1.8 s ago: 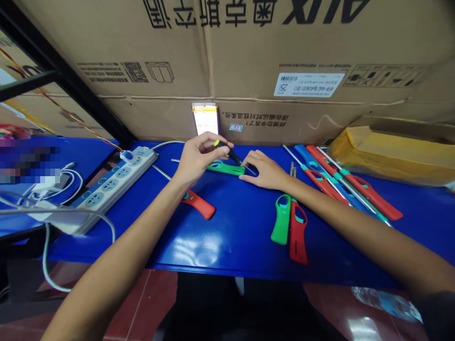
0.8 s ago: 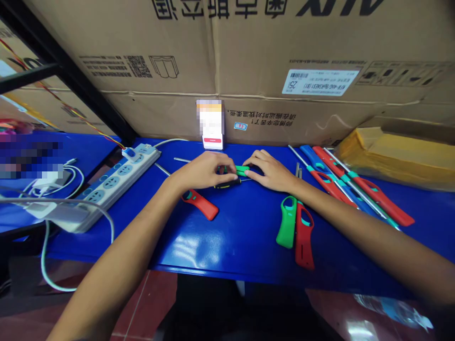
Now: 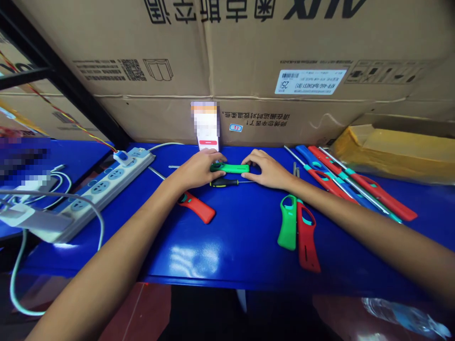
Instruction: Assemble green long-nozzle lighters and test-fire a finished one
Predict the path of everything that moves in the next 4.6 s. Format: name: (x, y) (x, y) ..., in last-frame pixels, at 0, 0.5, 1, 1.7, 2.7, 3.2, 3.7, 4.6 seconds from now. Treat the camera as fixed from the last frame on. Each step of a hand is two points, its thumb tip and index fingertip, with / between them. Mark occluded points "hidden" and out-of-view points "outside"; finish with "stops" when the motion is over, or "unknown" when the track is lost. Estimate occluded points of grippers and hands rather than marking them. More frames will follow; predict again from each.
green long-nozzle lighter: (227, 168) (225, 166) (226, 162) (239, 165) (233, 168) stops
left hand: (224, 174)/(227, 165) (198, 171)/(203, 169) (195, 166)/(200, 166) (205, 150)/(208, 153) (237, 206)/(237, 215) stops
right hand: (244, 176)/(243, 170) (250, 172)/(249, 164) (254, 163)/(250, 162) (252, 181)/(240, 169) (246, 185)/(241, 178) stops

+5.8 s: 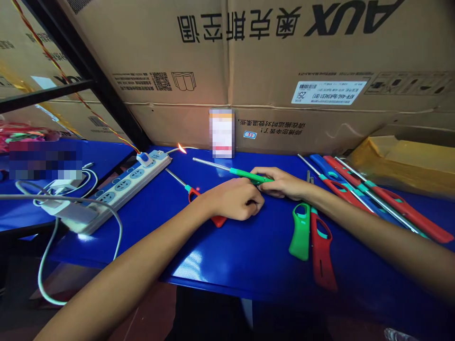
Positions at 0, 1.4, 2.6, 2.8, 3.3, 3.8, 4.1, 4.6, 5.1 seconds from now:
right hand: (259, 191)/(251, 183) (260, 190)/(255, 183) (257, 189)/(251, 181) (259, 191)/(254, 184) (260, 191)/(256, 185) (256, 190)/(250, 183) (258, 191)/(255, 183) (256, 191)/(248, 181) (261, 173)/(254, 161)

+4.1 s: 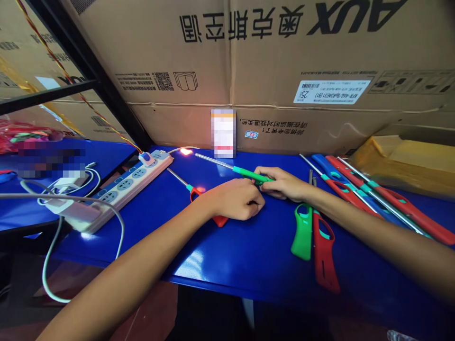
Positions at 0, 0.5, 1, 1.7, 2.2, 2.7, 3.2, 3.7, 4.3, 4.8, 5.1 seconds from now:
black and yellow screwdriver: hidden hidden (243, 182) (243, 182) (243, 182) (243, 182) (245, 182) (255, 176) (259, 177) stops
green long-nozzle lighter: (247, 173) (248, 173) (251, 167) (249, 171) (243, 169) (225, 173) (225, 174) (209, 176) (234, 172) (226, 167) (228, 164)
green long-nozzle lighter: (304, 224) (304, 224) (304, 224) (304, 224) (304, 224) (304, 224) (304, 224) (304, 224) (283, 211) (265, 202) (262, 205)
red long-nozzle lighter: (194, 192) (194, 192) (194, 192) (194, 192) (194, 192) (194, 192) (194, 192) (210, 205) (208, 193) (224, 176) (227, 170)
left hand: (251, 209)/(247, 218) (251, 209)/(248, 218) (249, 208)/(248, 217) (223, 166)/(233, 163) (216, 171)/(218, 170) (195, 171)/(202, 170) (221, 175)/(226, 171) (251, 205)/(255, 170) (225, 202)/(241, 167) (232, 182)/(233, 165) (235, 175)/(236, 161)
right hand: (260, 191)/(257, 183) (258, 191)/(250, 181) (263, 173)/(256, 161) (263, 174)/(257, 169) (264, 170)/(257, 165) (253, 194)/(251, 192) (268, 185)/(266, 186) (284, 172)/(282, 174) (276, 221)/(270, 216) (262, 212)/(257, 201) (258, 213)/(253, 201)

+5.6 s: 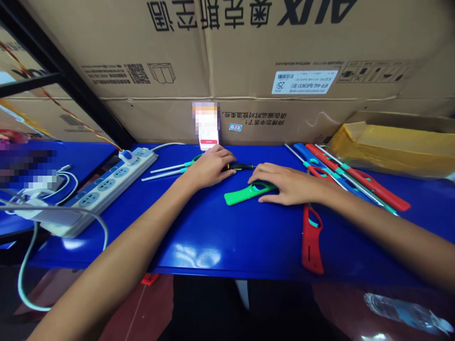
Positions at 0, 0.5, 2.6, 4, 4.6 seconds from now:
black and yellow screwdriver: (245, 167) (228, 143) (206, 133) (211, 144) (216, 144)
green long-nozzle lighter: (256, 189) (247, 183) (268, 181) (242, 174) (242, 175)
left hand: (236, 170)/(238, 164) (227, 134)/(223, 136) (197, 119)/(193, 122) (214, 131)/(208, 130) (223, 138)/(218, 133)
right hand: (258, 201)/(249, 188) (250, 188)/(244, 181) outside (236, 180)/(231, 173) (236, 179)/(232, 173)

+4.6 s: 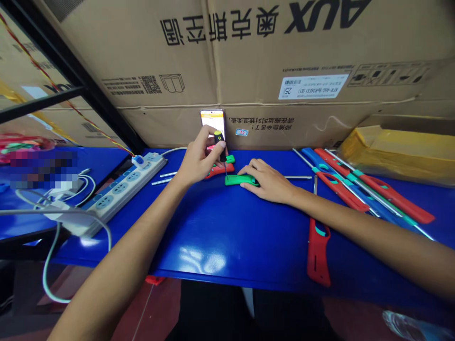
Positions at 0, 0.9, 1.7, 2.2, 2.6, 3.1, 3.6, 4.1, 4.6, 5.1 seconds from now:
left hand: (229, 144)/(224, 139) (223, 138)/(225, 139) (222, 132)/(231, 141) (224, 131)/(230, 141) (223, 129)/(230, 139) (226, 132)/(225, 142) (231, 138)/(221, 142) (232, 138)/(224, 139) (221, 128)/(226, 136) (225, 131)/(226, 140)

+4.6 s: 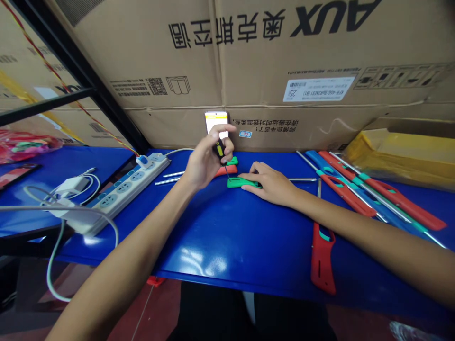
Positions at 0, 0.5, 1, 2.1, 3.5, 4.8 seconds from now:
left hand: (226, 129)/(230, 137) (230, 132)/(230, 142) (235, 140)/(226, 143) (237, 140)/(234, 141) (238, 141)/(233, 143) (236, 143)/(235, 147)

